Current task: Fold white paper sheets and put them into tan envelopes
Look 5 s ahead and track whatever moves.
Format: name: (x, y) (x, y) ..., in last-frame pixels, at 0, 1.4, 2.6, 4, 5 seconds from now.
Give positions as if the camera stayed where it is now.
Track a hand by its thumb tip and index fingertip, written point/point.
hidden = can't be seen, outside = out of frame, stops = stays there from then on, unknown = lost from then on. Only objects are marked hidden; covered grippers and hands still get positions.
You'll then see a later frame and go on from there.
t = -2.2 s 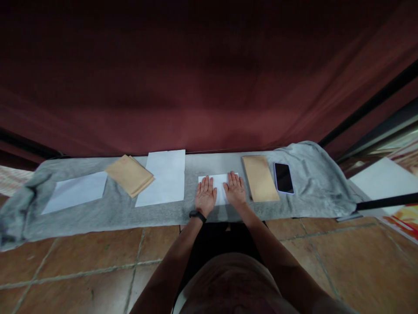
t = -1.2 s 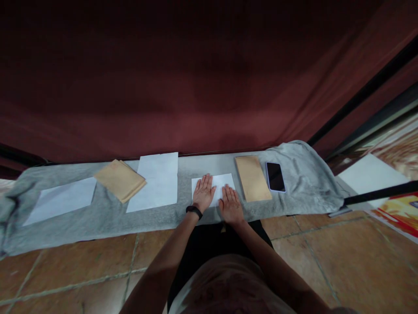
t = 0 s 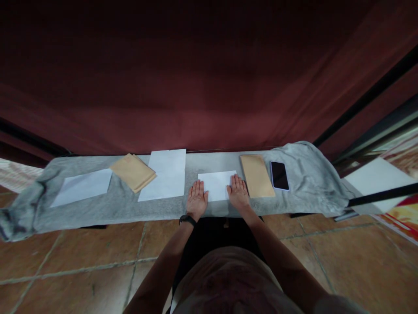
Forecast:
left hand: (206, 193)/(202, 183) (218, 192)/(218, 181) (210, 185)/(206, 176) (208, 197)/(204, 187) (227, 189)/(231, 183)
right hand: (229, 187)/(233, 176) (220, 190)/(219, 181) (226, 181)/(230, 172) (233, 178)/(230, 179) (233, 213)/(222, 206)

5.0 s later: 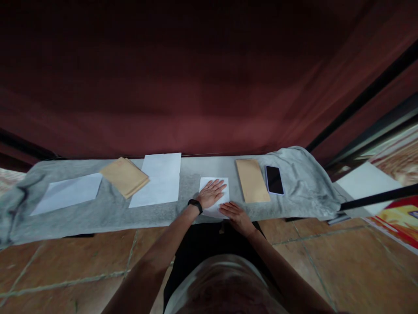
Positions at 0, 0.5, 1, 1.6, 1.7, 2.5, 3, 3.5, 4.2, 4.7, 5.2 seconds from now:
folded white paper sheet: (214, 197) (214, 189) (215, 189) stops
left hand: (222, 194)/(227, 187) (198, 204)/(204, 195) (202, 195)/(199, 183) (213, 195)/(211, 184) (211, 194)/(207, 184) (227, 193)/(229, 186) (208, 192)/(205, 182) unknown
right hand: (229, 218)/(218, 211) (226, 200)/(221, 196) (228, 192)/(230, 181) (216, 194)/(217, 184) (219, 193)/(222, 182) (220, 208)/(222, 197) (220, 207)/(226, 194) (220, 206)/(225, 193) (223, 196)/(216, 203) (221, 203)/(221, 191) (226, 202)/(227, 191)

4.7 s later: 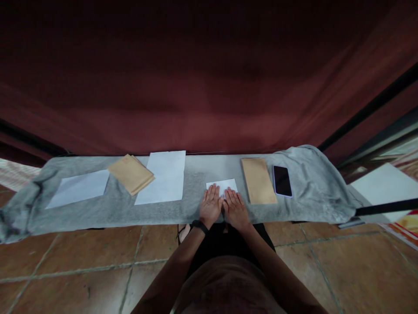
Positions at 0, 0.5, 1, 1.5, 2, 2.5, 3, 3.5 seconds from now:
left hand: (221, 198)/(219, 188) (226, 196)/(225, 185) (222, 199)/(223, 186) (223, 200)/(220, 187) (212, 200)/(210, 188) (215, 205)/(213, 192) (227, 203)/(224, 190) (220, 190)/(220, 184)
right hand: (225, 203)/(225, 191) (230, 202)/(231, 190) (222, 194)/(220, 184) (224, 192)/(225, 180) (228, 192)/(232, 181) (227, 200)/(231, 188) (235, 190)/(236, 184) (232, 182)/(227, 182)

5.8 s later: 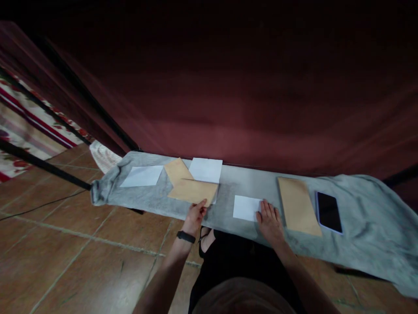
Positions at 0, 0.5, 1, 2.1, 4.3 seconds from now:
folded white paper sheet: (249, 208) (264, 204) stops
tan envelope: (193, 192) (224, 201) (232, 198) (234, 209) (225, 212)
left hand: (206, 199)/(201, 203) (239, 215)/(236, 219) (242, 222)/(241, 223) (242, 230)/(250, 200) (222, 223)/(234, 204)
right hand: (260, 214)/(261, 203) (243, 209)/(239, 208) (248, 211)/(243, 208) (260, 218)/(255, 218) (262, 212)/(256, 210)

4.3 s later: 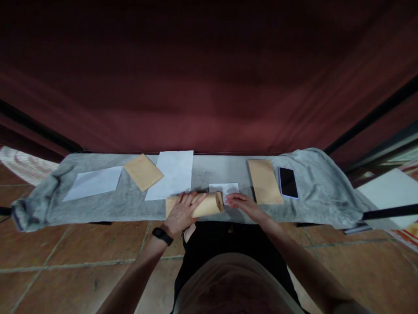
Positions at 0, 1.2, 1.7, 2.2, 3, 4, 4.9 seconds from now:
folded white paper sheet: (224, 192) (222, 196) (223, 197) (226, 190) (230, 190) (230, 202) (239, 198)
tan envelope: (195, 205) (178, 212) (179, 212) (180, 212) (183, 207) (196, 207) (206, 205)
left hand: (197, 215)/(205, 195) (185, 220)/(182, 198) (187, 221)/(184, 198) (187, 221)/(184, 198) (189, 217)/(188, 194) (202, 219)/(202, 192) (212, 218)/(215, 192)
right hand: (233, 196)/(229, 195) (235, 196)/(242, 189) (235, 197)/(239, 194) (237, 193)/(237, 192) (245, 187)/(247, 189) (229, 200)/(229, 206) (226, 203)/(224, 208)

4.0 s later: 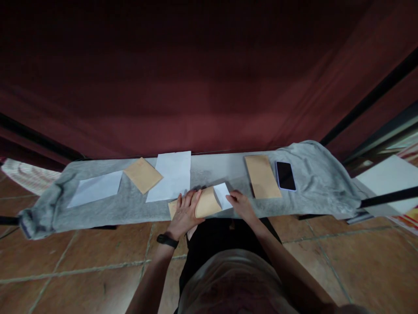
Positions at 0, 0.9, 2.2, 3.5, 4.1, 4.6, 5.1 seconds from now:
tan envelope: (195, 205) (205, 203) (207, 202) (214, 183) stops
left hand: (202, 217)/(200, 191) (212, 215)/(212, 189) (213, 212)/(216, 189) (206, 195)/(206, 185) (225, 175)/(226, 167) (225, 190)/(228, 180) (222, 215)/(225, 201)
right hand: (227, 196)/(228, 202) (225, 200)/(223, 204) (228, 202)/(229, 205) (227, 203)/(220, 199) (227, 202)/(220, 197) (228, 204)/(221, 199) (220, 193)/(214, 185)

